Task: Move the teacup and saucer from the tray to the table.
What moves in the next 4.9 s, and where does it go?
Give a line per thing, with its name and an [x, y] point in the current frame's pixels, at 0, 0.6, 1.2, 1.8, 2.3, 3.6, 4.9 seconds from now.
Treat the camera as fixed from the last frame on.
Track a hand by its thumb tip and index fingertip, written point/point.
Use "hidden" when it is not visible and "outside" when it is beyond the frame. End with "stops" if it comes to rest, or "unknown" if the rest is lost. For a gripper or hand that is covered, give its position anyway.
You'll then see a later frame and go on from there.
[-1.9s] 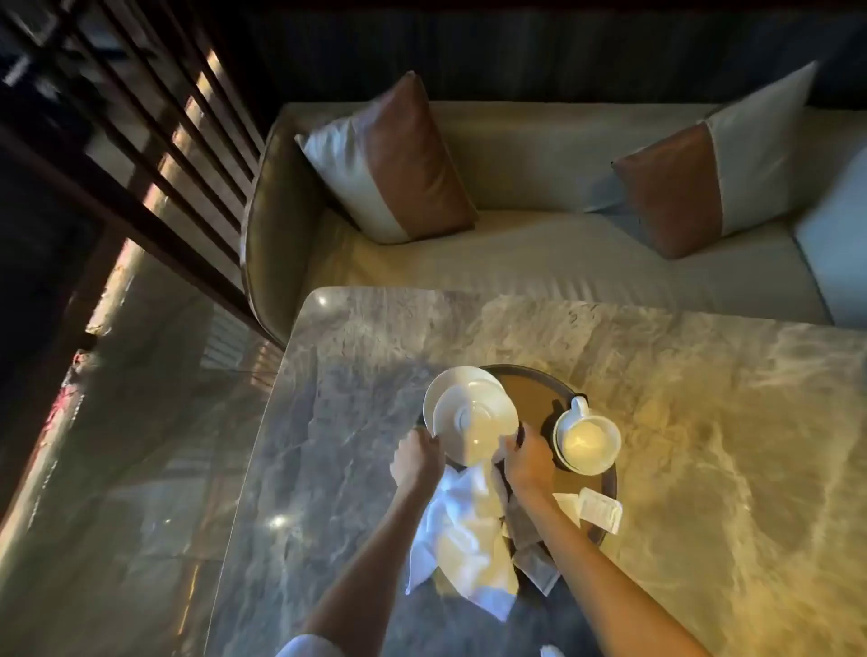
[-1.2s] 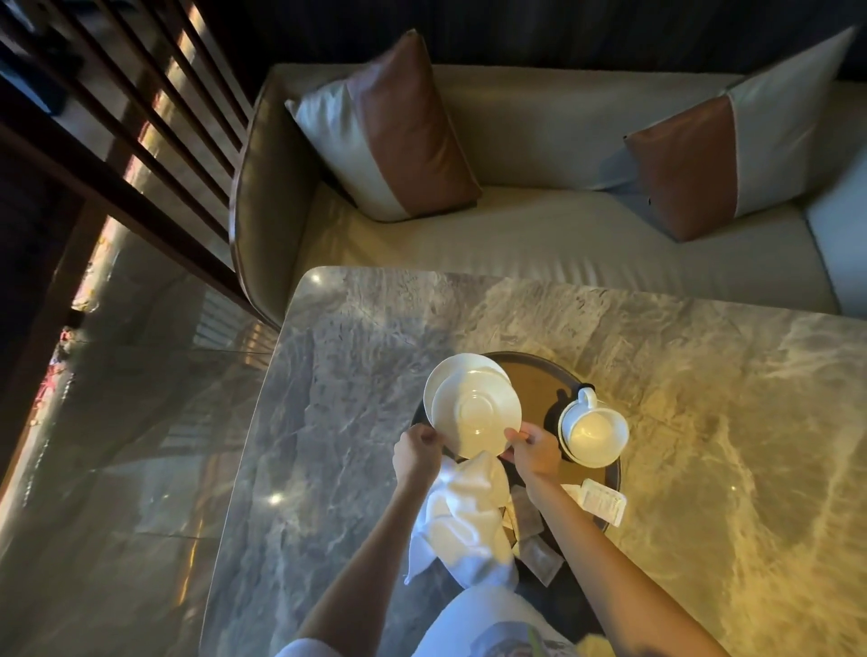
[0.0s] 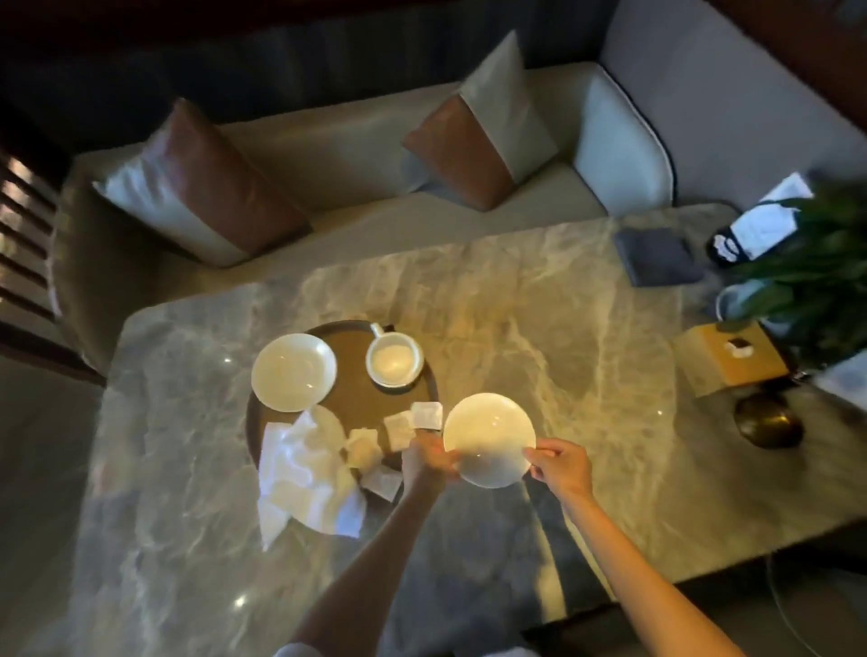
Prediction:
small white saucer: [489, 440] [502, 452] stops
white teacup: [394, 359] [394, 359] [394, 359] [394, 361] [389, 357] [508, 448] [508, 451]
left hand: [456, 455]/[450, 454] [470, 468]/[469, 465] [378, 427]/[381, 446] [376, 358]/[366, 358] [367, 357]/[372, 369] [512, 448]/[489, 437] [491, 442]/[475, 448]
right hand: [525, 459]/[524, 457] [540, 460]/[545, 458] [487, 412]/[481, 421] [413, 352]/[415, 342] [408, 349]/[401, 346] [529, 449]/[521, 432] [548, 443]/[539, 446]

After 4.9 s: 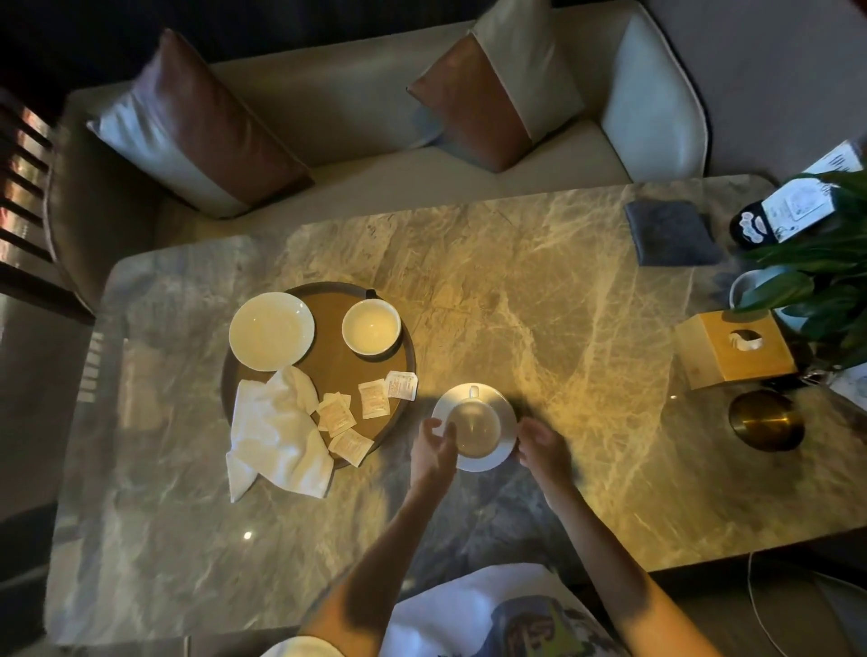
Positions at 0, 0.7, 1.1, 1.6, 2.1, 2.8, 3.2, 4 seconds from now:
small white saucer: [474, 427] [472, 427] [474, 417] [465, 349] stops
white teacup: [474, 428] [476, 424] [476, 413] [466, 339] stops
larger white saucer: [271, 331] [271, 331] [271, 331] [271, 331] [271, 331] [270, 331] [261, 326] [441, 438]
left hand: [456, 418]/[443, 422] [449, 426]/[443, 434] [438, 443]/[447, 442] [440, 381]/[442, 373] [371, 360]/[384, 373] [229, 339]/[230, 344] [214, 342]/[218, 340] [398, 449]/[393, 444]
right hand: [518, 424]/[509, 425] [508, 426]/[502, 420] [503, 441]/[506, 437] [497, 371]/[498, 368] [433, 354]/[430, 362] [306, 332]/[314, 334] [300, 327]/[302, 324] [486, 445]/[485, 440]

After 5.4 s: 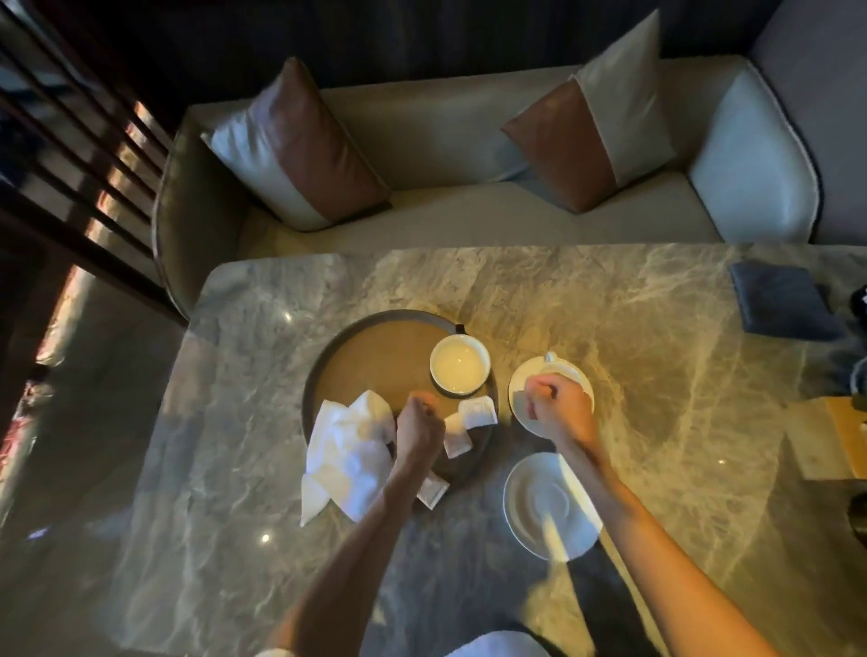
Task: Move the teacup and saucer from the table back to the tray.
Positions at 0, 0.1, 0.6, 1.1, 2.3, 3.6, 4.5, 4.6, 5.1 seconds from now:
teacup with black handle: [459, 364] [459, 364] [461, 363] [465, 362] [557, 507] [555, 506] [556, 509] [556, 509] [552, 503]
left hand: [428, 405]/[432, 410] [427, 383]/[426, 384] [431, 373]/[441, 360] [442, 377]/[441, 367] [556, 526]/[537, 489] [534, 521]/[534, 517] [496, 507]/[504, 519] [497, 505]/[497, 511] [507, 510]/[509, 506]
right hand: [535, 391]/[524, 405] [503, 365]/[497, 370] [486, 371]/[478, 353] [488, 375]/[489, 346] [582, 521]/[574, 496] [593, 514]/[586, 499] [621, 515]/[611, 510] [616, 518]/[609, 508] [591, 514]/[589, 502]

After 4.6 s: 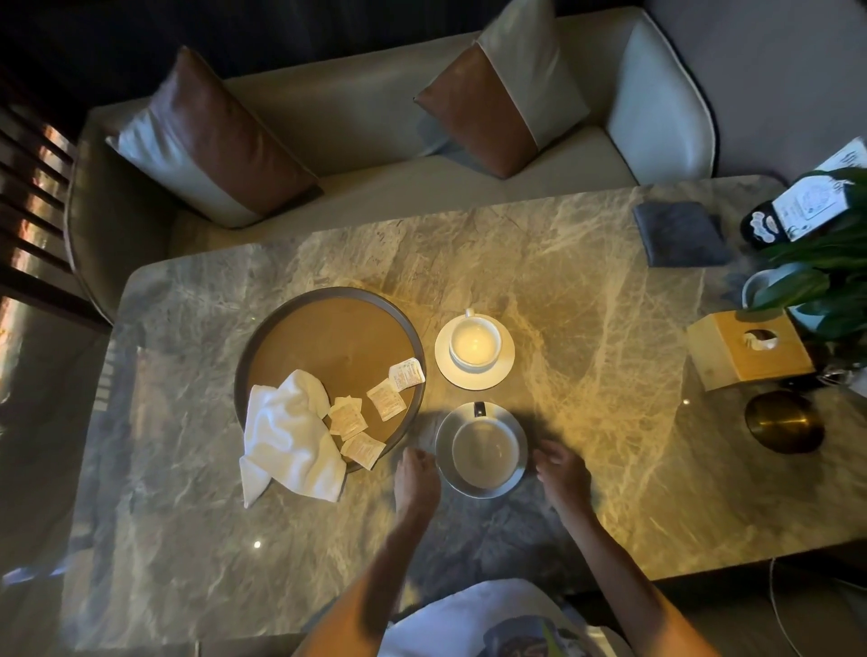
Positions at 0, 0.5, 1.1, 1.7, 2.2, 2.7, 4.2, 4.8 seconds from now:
larger white saucer: [481, 450] [476, 447] [369, 400] [292, 343] stops
teacup with black handle: [485, 452] [480, 448] [372, 402] [289, 338] [295, 341] [291, 343] [282, 339] [282, 341]
left hand: [428, 457]/[429, 463] [439, 461]/[442, 457] [323, 427]/[332, 431] [253, 364]/[260, 367] [254, 367]/[256, 377] [248, 372]/[259, 376] [235, 325]/[266, 345] [411, 347]/[413, 357]
right hand: [538, 452]/[534, 444] [517, 452]/[515, 442] [420, 402]/[416, 408] [334, 335]/[324, 330] [333, 338]/[328, 331] [327, 336]/[323, 328] [284, 329]/[295, 323] [519, 337]/[526, 330]

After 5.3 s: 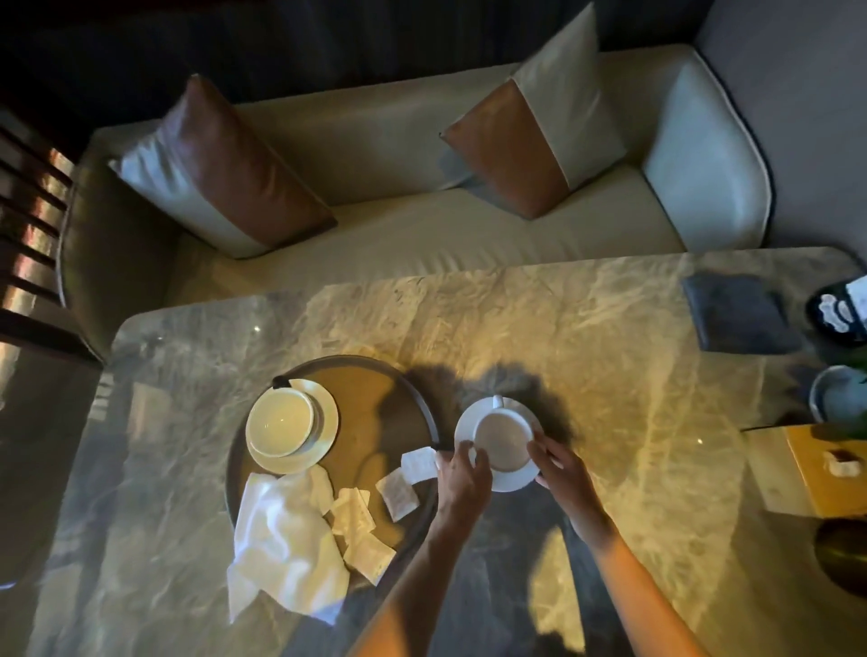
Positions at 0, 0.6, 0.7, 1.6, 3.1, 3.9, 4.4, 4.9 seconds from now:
small white saucer: [499, 444] [500, 445] [503, 444] [387, 425] [389, 424] [387, 418] stops
white teacup: [501, 440] [503, 441] [507, 440] [381, 423] [376, 420] [372, 414] [362, 425] [362, 425]
left hand: [484, 443]/[478, 442] [474, 476]/[470, 474] [475, 474]/[471, 471] [355, 460]/[356, 459] [357, 459]/[357, 456] [358, 456]/[359, 455] [350, 474]/[348, 465] [254, 609]/[267, 607]
right hand: [530, 445]/[525, 434] [542, 453]/[541, 443] [547, 454]/[543, 445] [437, 432]/[426, 419] [421, 425]/[428, 419] [414, 418]/[422, 414] [436, 439]/[434, 426] [349, 560]/[352, 550]

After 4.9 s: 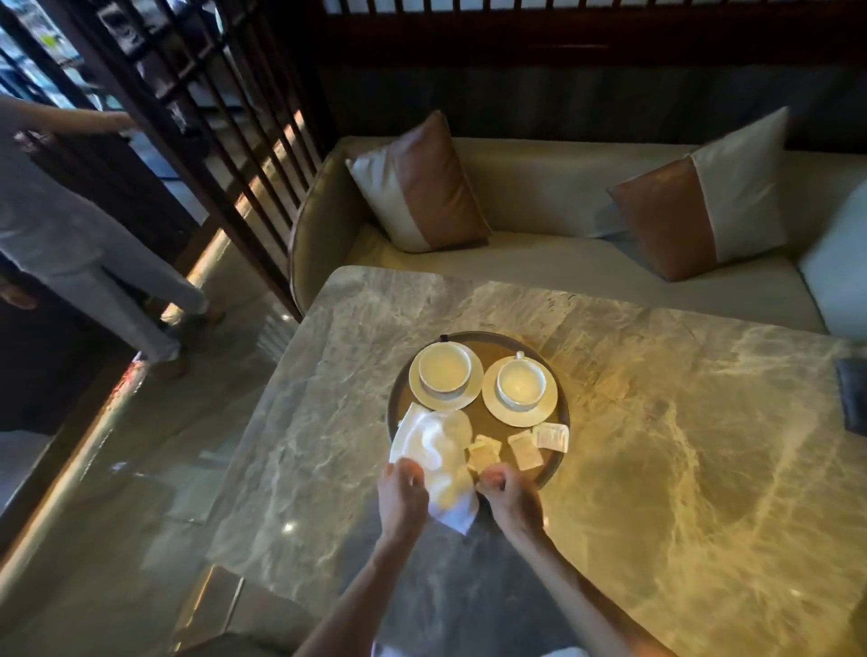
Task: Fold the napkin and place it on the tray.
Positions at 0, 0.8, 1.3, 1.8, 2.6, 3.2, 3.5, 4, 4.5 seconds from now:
white cloth napkin: [436, 462] [421, 445] [455, 365] [520, 351] [559, 208] [522, 129] [556, 118] [627, 169] [820, 293]
left hand: [412, 485]/[424, 486] [397, 419]/[406, 408] [388, 320]/[393, 311] [451, 223]/[446, 228] unknown
right hand: [487, 480]/[488, 475] [421, 452]/[440, 437] [551, 306]/[544, 304] [701, 297]/[705, 286] unknown

